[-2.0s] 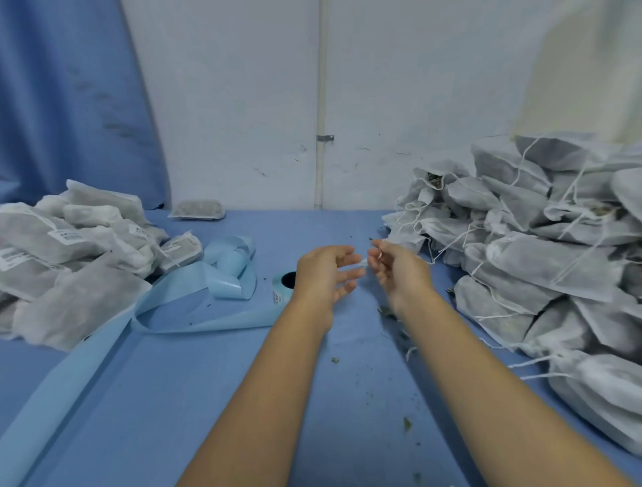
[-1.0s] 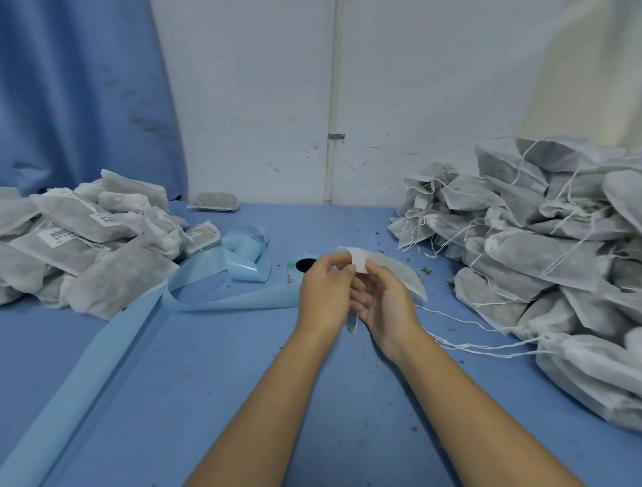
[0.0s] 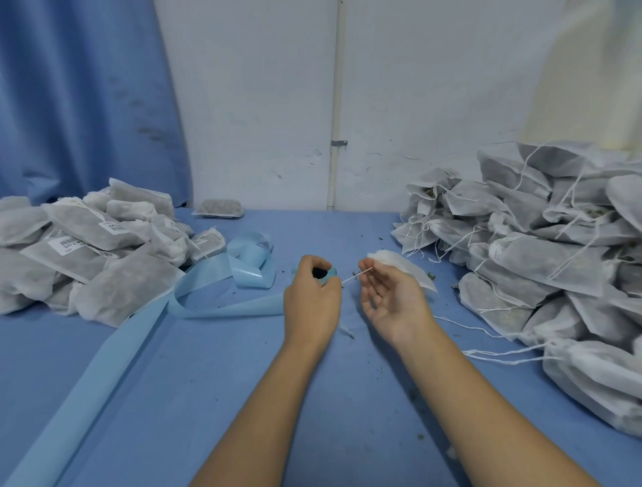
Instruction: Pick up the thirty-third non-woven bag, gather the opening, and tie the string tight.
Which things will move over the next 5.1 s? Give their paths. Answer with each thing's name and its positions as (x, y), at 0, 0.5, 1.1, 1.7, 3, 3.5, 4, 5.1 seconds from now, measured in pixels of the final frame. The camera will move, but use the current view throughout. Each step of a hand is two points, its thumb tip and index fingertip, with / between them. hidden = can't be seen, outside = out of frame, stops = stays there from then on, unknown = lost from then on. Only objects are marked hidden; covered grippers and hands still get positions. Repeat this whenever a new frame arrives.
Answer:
white non-woven drawstring bag: (401, 269) (389, 270) (390, 272) (373, 267) (350, 268) (352, 283) (351, 284) (317, 265)
left hand: (328, 277)/(332, 266) (318, 274)/(325, 279) (352, 281)/(361, 289) (344, 280)/(340, 289) (331, 256)/(339, 266) (328, 260)/(340, 264) (336, 274)/(345, 284) (283, 236)/(294, 228)
right hand: (367, 265)/(361, 261) (360, 268)/(353, 265) (358, 279)/(350, 273) (370, 274)/(378, 294) (356, 280)/(330, 275) (360, 273)/(341, 260) (365, 259)/(371, 241) (343, 271)/(343, 267)

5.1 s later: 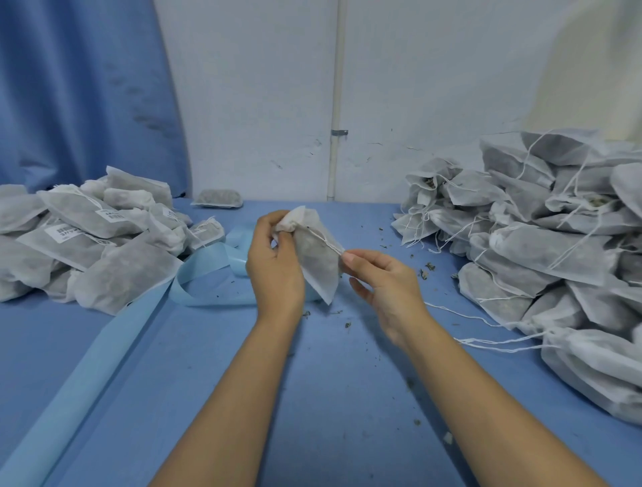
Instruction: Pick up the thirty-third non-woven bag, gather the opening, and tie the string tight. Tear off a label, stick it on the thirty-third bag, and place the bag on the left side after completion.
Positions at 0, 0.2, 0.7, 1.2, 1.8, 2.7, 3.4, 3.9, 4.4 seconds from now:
white non-woven drawstring bag: (316, 253) (311, 249) (315, 234) (301, 244) (290, 266) (290, 267) (289, 268) (295, 262) (296, 260)
white barcode label: hidden hidden hidden hidden hidden (319, 271) (329, 274) (335, 269) (313, 287)
left hand: (281, 224)/(292, 215) (270, 230)/(278, 215) (328, 229)/(298, 224) (303, 245)/(297, 239) (267, 273)/(265, 280) (264, 267)/(267, 279) (265, 270)/(267, 281) (291, 269)/(290, 255) (298, 275)/(295, 259)
right hand: (342, 259)/(341, 256) (332, 261)/(332, 258) (335, 253)/(330, 249) (355, 283)/(356, 261) (312, 279)/(333, 256) (314, 273)/(335, 262) (321, 272)/(334, 270) (336, 266)/(335, 258) (313, 282)/(320, 239)

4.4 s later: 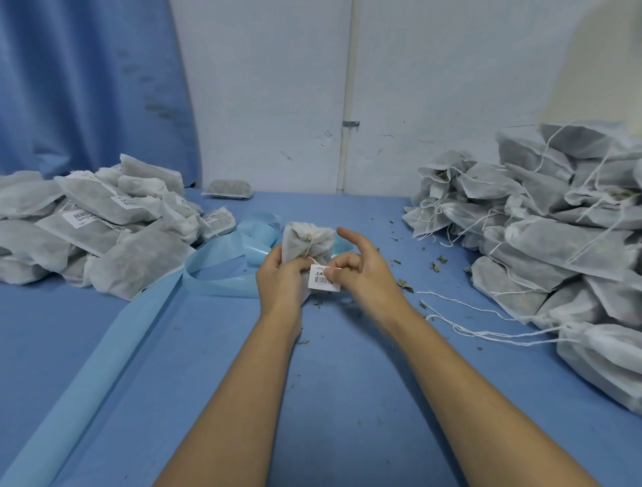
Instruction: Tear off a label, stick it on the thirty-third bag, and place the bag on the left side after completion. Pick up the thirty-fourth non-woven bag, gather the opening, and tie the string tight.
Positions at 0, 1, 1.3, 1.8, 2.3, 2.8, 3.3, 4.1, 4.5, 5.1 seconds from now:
white non-woven drawstring bag: (307, 251) (317, 251) (317, 241) (333, 235) (326, 236) (122, 164) stops
white non-woven drawstring bag: hidden hidden hidden hidden hidden (425, 217) (426, 211) (380, 218) (376, 240) (369, 225)
white barcode label: (324, 278) (328, 278) (325, 269) (339, 252) (332, 254) (135, 155) stops
left hand: (311, 265)/(309, 248) (323, 245)/(322, 242) (314, 225)/(322, 237) (331, 242)/(336, 247) (316, 242)/(317, 264) (297, 236)/(303, 217) (375, 214)/(392, 200) (362, 242)/(359, 211) (347, 235)/(358, 234) (317, 211)/(313, 221)
right hand: (326, 271)/(333, 229) (323, 269)/(348, 229) (317, 260)/(330, 243) (342, 238)/(341, 243) (344, 243)/(331, 248) (338, 263)/(328, 258) (412, 235)/(417, 222) (410, 226)/(398, 219) (421, 247)/(408, 243) (380, 235)/(373, 239)

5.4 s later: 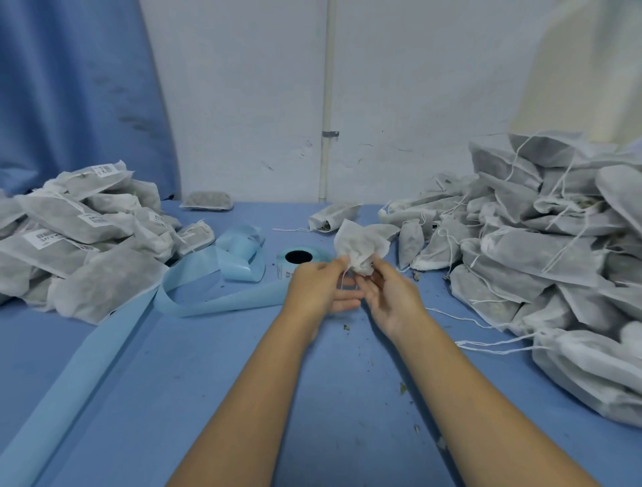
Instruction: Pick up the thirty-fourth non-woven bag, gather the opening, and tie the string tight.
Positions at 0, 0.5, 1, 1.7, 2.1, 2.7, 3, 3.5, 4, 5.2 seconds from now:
white non-woven drawstring bag: (360, 246) (352, 250) (355, 248) (353, 250) (343, 224) (345, 271) (342, 267) (336, 273) (332, 274) (304, 261)
left hand: (347, 256)/(354, 271) (331, 274)/(347, 273) (343, 282)/(360, 267) (341, 260)/(339, 266) (328, 244)/(342, 238) (325, 243)/(333, 253) (327, 242)/(329, 256) (318, 248)/(326, 251) (312, 258)/(323, 268) (261, 237)/(270, 227)
right hand: (368, 256)/(360, 256) (340, 267)/(333, 281) (345, 269)/(341, 266) (361, 263)/(361, 278) (349, 274)/(343, 229) (351, 267)/(338, 253) (350, 267)/(334, 258) (343, 277)/(314, 263) (346, 254)/(338, 243) (320, 266)/(321, 263)

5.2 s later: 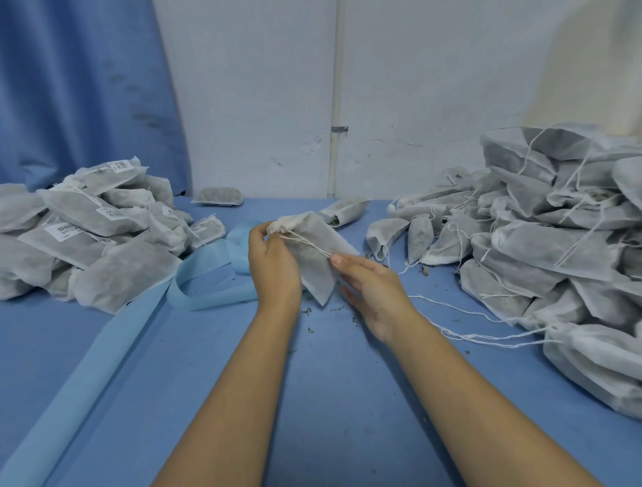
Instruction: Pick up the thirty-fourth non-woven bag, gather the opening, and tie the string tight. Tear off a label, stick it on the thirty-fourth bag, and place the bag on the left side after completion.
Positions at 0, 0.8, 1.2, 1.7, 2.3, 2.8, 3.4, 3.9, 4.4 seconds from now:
white non-woven drawstring bag: (314, 253) (296, 258) (308, 277) (275, 268) (275, 268) (279, 268) (279, 268) (285, 257) (293, 258)
white barcode label: hidden hidden hidden hidden (319, 265) (323, 263) (327, 268) (316, 261) (296, 274)
left hand: (271, 230)/(280, 221) (288, 254)/(285, 255) (287, 270)/(297, 288) (250, 267)/(257, 282) (254, 270)/(262, 287) (257, 271)/(264, 288) (257, 269)/(263, 283) (292, 250)/(284, 233) (302, 250)/(303, 242)
right hand: (329, 259)/(331, 256) (354, 273)/(355, 251) (321, 267)/(335, 246) (310, 269)/(323, 252) (308, 271)/(320, 258) (307, 269)/(325, 245) (328, 263)/(330, 263) (321, 252)/(327, 218) (296, 258)/(321, 221)

